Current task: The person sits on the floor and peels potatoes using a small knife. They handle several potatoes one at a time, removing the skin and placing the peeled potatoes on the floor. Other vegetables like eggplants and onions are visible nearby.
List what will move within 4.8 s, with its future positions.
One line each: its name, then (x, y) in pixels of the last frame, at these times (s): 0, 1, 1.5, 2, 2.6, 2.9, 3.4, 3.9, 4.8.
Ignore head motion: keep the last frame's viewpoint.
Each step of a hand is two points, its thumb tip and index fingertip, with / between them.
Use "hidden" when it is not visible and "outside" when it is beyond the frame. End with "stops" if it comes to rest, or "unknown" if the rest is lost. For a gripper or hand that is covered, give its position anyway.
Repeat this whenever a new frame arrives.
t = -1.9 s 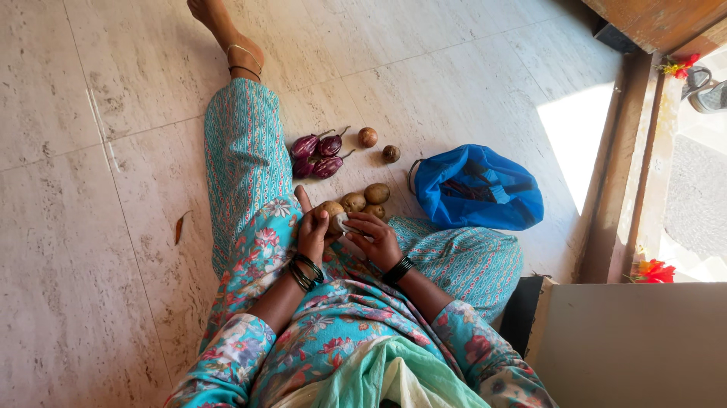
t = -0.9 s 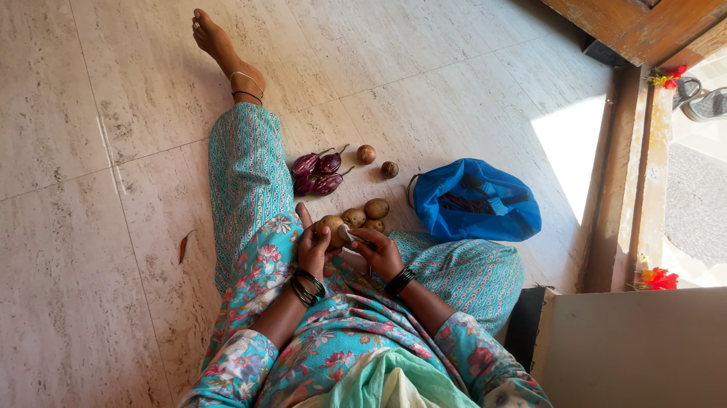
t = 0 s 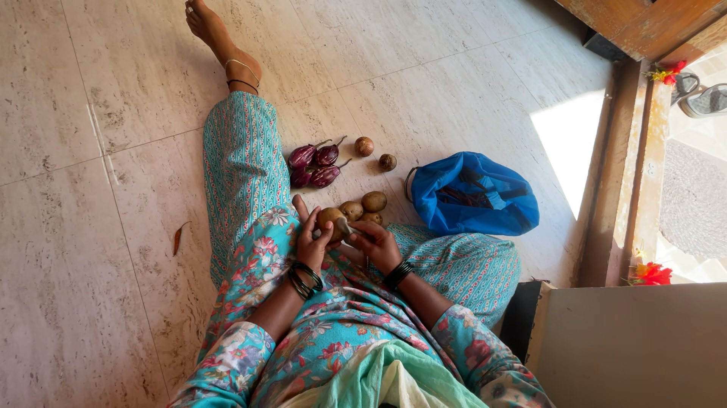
large brown potato: (331, 222) (326, 225) (346, 237) (326, 224) (343, 235) (326, 221) (345, 235) (330, 223) (329, 223)
left hand: (329, 222)/(321, 208) (321, 219)/(324, 210) (340, 228)/(345, 220) (318, 218)/(326, 211) (341, 230)/(340, 215) (319, 218)/(320, 206) (341, 229)/(342, 215) (326, 220)/(329, 210) (325, 218)/(329, 210)
right hand: (351, 237)/(349, 224) (344, 243)/(341, 227) (361, 225)/(355, 219) (345, 242)/(343, 230) (358, 230)/(352, 216) (350, 241)/(343, 231) (362, 226)/(358, 218) (349, 236)/(348, 226) (345, 241)/(346, 229)

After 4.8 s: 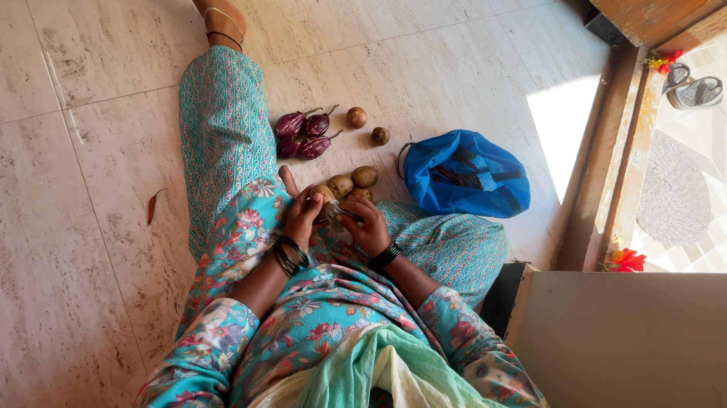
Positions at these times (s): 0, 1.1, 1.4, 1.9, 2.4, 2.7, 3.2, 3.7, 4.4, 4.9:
large brown potato: (321, 199) (332, 215) (325, 208) (325, 202) (328, 203) (317, 202) (331, 209) (329, 212) (315, 201) (337, 216)
small grey-white cloth: (332, 211) (346, 205) (341, 204) (343, 205) (346, 200) (335, 212) (344, 200) (343, 206) (328, 211) (346, 197)
left hand: (318, 194)/(321, 185) (326, 202)/(333, 199) (320, 198)/(324, 193) (326, 200)/(325, 189) (329, 204)/(322, 189) (316, 196)/(316, 187) (329, 205)/(327, 192) (328, 205)/(328, 193) (314, 196)/(313, 185) (338, 210)/(339, 197)
right hand: (338, 219)/(340, 207) (350, 208)/(349, 199) (343, 211)/(342, 200) (347, 211)/(347, 201) (348, 207)/(347, 198) (340, 219)/(341, 209) (346, 209)/(344, 199) (344, 213)/(344, 203) (334, 223)/(333, 208) (351, 204)/(346, 196)

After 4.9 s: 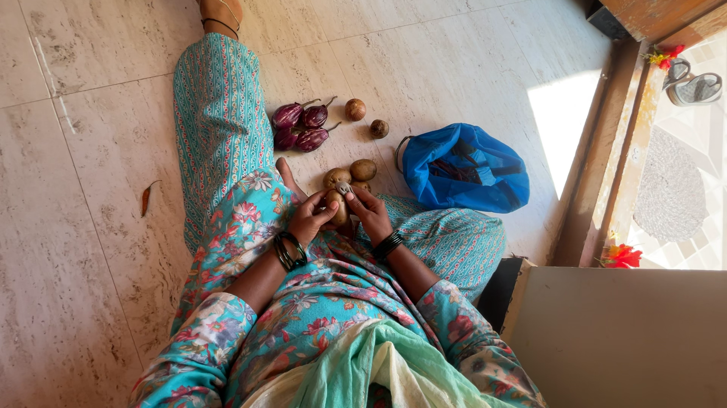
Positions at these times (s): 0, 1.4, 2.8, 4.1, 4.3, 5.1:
large brown potato: (335, 209) (318, 192) (339, 208) stops
small grey-white cloth: (344, 189) (332, 199) (349, 195) (348, 196) (347, 194) (338, 193)
left hand: (336, 202)/(337, 189) (319, 192)/(320, 181) (347, 219)/(330, 180) (345, 214)/(335, 193) (343, 210)/(333, 192) (341, 209)/(336, 194)
right hand: (349, 196)/(344, 188) (339, 208)/(338, 195) (356, 190)/(349, 191) (356, 191)/(348, 190) (355, 192)/(351, 189) (345, 199)/(341, 188)

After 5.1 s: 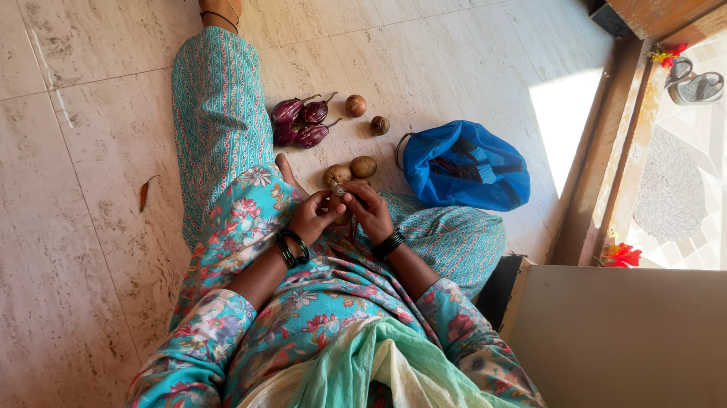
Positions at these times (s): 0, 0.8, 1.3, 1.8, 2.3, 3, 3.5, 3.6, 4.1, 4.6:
large brown potato: (337, 205) (329, 193) (333, 211) (318, 186) (332, 206) (321, 187) (334, 207) (331, 210) (336, 208) (325, 194)
left hand: (343, 207)/(337, 192) (334, 202)/(326, 182) (345, 221)/(340, 202) (322, 192)/(307, 175) (342, 216)/(335, 195) (322, 191)/(318, 182) (346, 218)/(335, 198) (343, 218)/(335, 201) (346, 221)/(326, 173) (330, 194)/(317, 183)
right hand: (346, 197)/(342, 185) (344, 199)/(342, 187) (337, 209)/(334, 198) (346, 197)/(343, 188) (337, 209)/(335, 195) (343, 200)/(341, 188) (342, 202)/(339, 192) (336, 210)/(332, 199) (347, 194)/(340, 190) (344, 200)/(342, 185)

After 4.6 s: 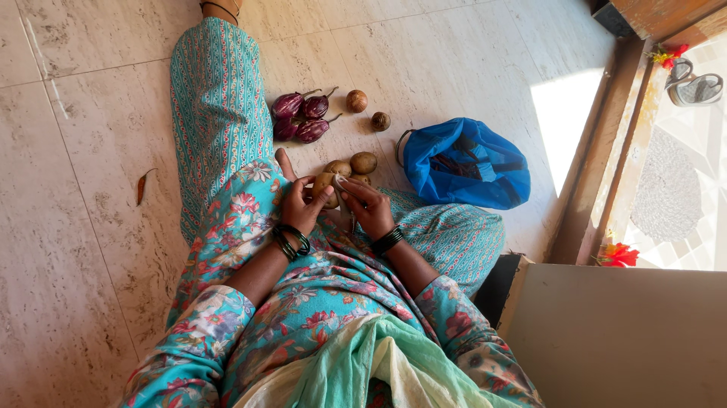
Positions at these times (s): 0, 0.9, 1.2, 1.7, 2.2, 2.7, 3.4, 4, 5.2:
large brown potato: (325, 189) (335, 202) (332, 196) (326, 191) (331, 202) (335, 198) (330, 192) (337, 196) (337, 198)
left hand: (330, 190)/(316, 179) (346, 212)/(333, 187) (343, 204)/(330, 183) (332, 192)/(319, 180) (344, 207)/(330, 188) (344, 209)/(332, 186) (338, 202)/(328, 180) (343, 210)/(334, 180) (325, 191)/(334, 188)
right hand: (344, 196)/(342, 181) (347, 191)/(343, 184) (353, 185)/(346, 184) (343, 198)/(338, 183) (338, 199)/(335, 184) (358, 184)/(346, 184) (341, 197)/(337, 183) (360, 182)/(348, 180) (352, 190)/(350, 176)

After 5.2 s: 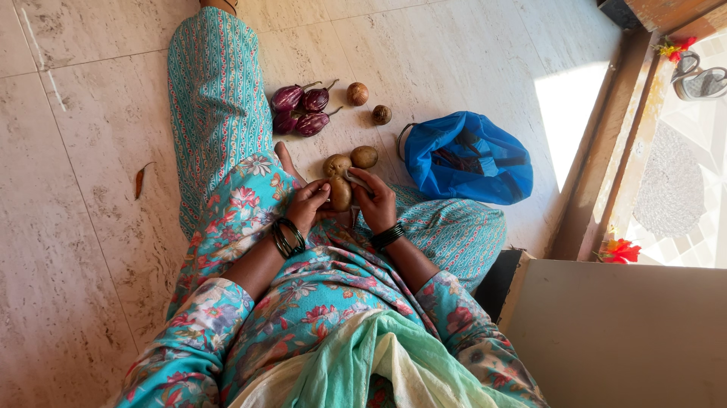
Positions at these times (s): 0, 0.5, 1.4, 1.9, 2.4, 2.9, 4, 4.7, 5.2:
large brown potato: (338, 193) (321, 183) (315, 180) (335, 196) (311, 181) (337, 201) (330, 194) (331, 200) (313, 181)
small grey-white cloth: (351, 181) (329, 185) (326, 183) (343, 178) (326, 189) (343, 181) (339, 181) (341, 183) (329, 190)
left hand: (327, 185)/(335, 182) (310, 175)/(324, 177) (308, 172)/(318, 169) (329, 184)/(338, 185) (305, 171)/(315, 167) (334, 192)/(341, 185) (326, 187)/(327, 176) (333, 192)/(332, 184) (311, 177)/(305, 165)
right hand: (354, 184)/(352, 170) (335, 199)/(328, 185) (336, 199)/(326, 187) (351, 185)/(344, 173) (336, 200)/(328, 190) (352, 187)/(346, 176) (348, 189)/(343, 177) (350, 189)/(345, 179) (338, 199)/(334, 189)

